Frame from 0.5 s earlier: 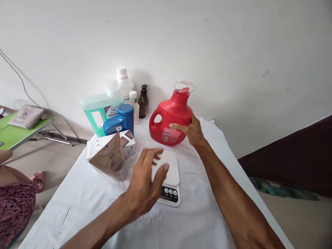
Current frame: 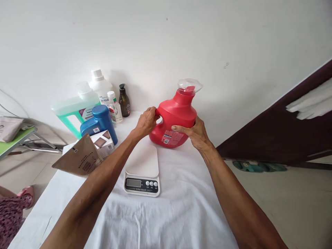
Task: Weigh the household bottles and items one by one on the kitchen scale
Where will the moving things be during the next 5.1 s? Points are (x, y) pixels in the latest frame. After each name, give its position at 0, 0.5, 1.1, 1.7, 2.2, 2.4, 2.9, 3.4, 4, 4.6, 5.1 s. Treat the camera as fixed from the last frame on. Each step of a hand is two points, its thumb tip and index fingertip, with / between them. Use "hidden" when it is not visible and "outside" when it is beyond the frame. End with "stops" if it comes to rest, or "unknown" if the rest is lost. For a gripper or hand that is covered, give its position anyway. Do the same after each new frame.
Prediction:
red detergent jug with clear cap: (174, 120) (161, 123) (147, 132) (144, 133) (144, 133) (144, 133) (144, 133) (144, 133) (148, 136) (183, 103) (179, 103)
left hand: (156, 116)/(157, 117) (131, 126)/(132, 127) (120, 139)/(124, 138) (108, 173)/(110, 180) (113, 174)/(112, 188) (114, 174)/(112, 188) (116, 175)/(114, 186) (126, 160)/(114, 138) (120, 127)/(116, 140) (171, 83)/(163, 101) (172, 93)/(164, 102)
right hand: (172, 126)/(178, 112) (157, 144)/(158, 119) (141, 155)/(145, 131) (183, 147)/(175, 156) (166, 155)/(169, 166) (166, 156)/(169, 167) (165, 155)/(169, 166) (167, 154)/(168, 164) (169, 152)/(172, 163) stops

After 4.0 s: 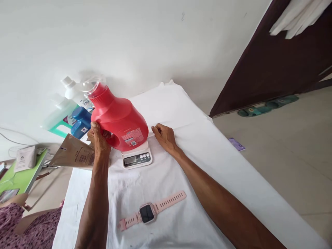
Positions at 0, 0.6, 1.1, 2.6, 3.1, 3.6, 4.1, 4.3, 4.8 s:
red detergent jug with clear cap: (119, 120) (147, 81) (147, 82) (146, 76) stops
blue plastic bottle: (82, 122) (82, 122) (82, 122) (82, 122) (82, 122) (94, 124) (104, 110) (112, 114) (129, 125)
left hand: (89, 122)/(98, 134) (128, 67)/(131, 86) (137, 76)/(135, 86) (137, 106)/(119, 91) (91, 116)/(78, 113) (92, 112)/(80, 110) (98, 91)/(80, 84) (108, 92)/(88, 81) (131, 106)/(114, 94)

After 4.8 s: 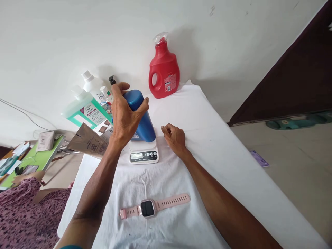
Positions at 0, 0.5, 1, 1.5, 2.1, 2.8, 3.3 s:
left hand: (146, 101)/(130, 87) (152, 106)/(136, 90) (126, 150)/(124, 158) (124, 155)/(117, 167) (125, 156)/(118, 167) (127, 157)/(122, 167) (127, 156)/(121, 167)

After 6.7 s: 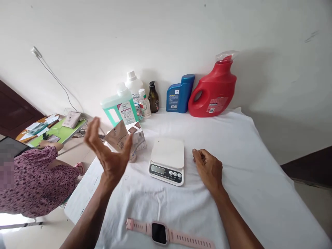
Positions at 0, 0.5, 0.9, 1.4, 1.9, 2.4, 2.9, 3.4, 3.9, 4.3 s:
beige squeeze tube: (120, 138) (120, 139) (129, 129) (169, 127) (167, 127) (167, 127) (167, 127) (167, 127) (170, 127) (185, 101)
left hand: (136, 138)/(105, 119) (123, 139)/(119, 148) (128, 129)/(124, 135) (171, 121)/(166, 126) (148, 139)/(152, 136) (142, 152)/(144, 153) (143, 153)/(144, 155) (144, 149)/(145, 154) stops
right hand: (194, 150)/(197, 161) (193, 150)/(196, 160) (195, 149)/(197, 159) (195, 148)/(198, 159) (194, 149)/(197, 159) (191, 149)/(195, 160) (196, 152)/(198, 160) (181, 147)/(188, 147) (156, 140)/(173, 135) (171, 114)/(185, 108)

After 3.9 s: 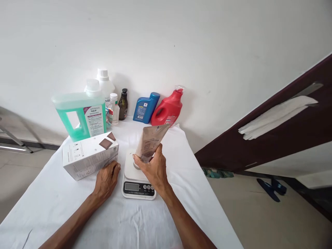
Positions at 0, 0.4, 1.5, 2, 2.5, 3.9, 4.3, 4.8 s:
beige squeeze tube: (150, 142) (156, 116) (150, 111) (153, 109) stops
white cardboard box: (91, 156) (91, 156) (91, 156) (90, 156) (128, 145) (148, 154) stops
right hand: (134, 156)/(150, 149) (143, 126)/(155, 122) (138, 123)/(150, 119) (94, 161)/(87, 144) (127, 157)/(126, 134) (169, 161)/(167, 167) (163, 162)/(163, 166) (162, 164)/(162, 165)

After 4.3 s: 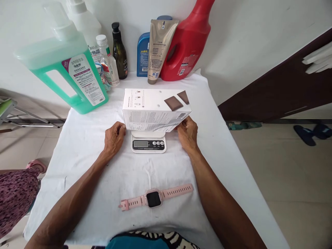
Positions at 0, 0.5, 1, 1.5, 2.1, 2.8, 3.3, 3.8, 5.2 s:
white cardboard box: (155, 111) (155, 111) (155, 111) (155, 111) (155, 111) (168, 85) (180, 77) (185, 71) (185, 71)
clear jug of green liquid: (66, 71) (66, 71) (66, 71) (66, 71) (66, 71) (66, 71) (66, 71) (66, 71) (64, 98)
left hand: (123, 127)/(123, 134) (123, 127)/(123, 134) (123, 127)/(123, 134) (123, 127)/(123, 134) (124, 126)/(123, 134) (124, 126)/(124, 134) (124, 126)/(124, 133) (124, 127)/(124, 134) (47, 92)/(47, 116)
right hand: (174, 117)/(174, 121) (173, 119)/(173, 121) (173, 120)/(173, 121) (174, 120)/(173, 121) (172, 102)/(188, 71) (167, 90)/(168, 59) (176, 77)/(176, 61) (170, 95)/(171, 88) (177, 109)/(174, 113)

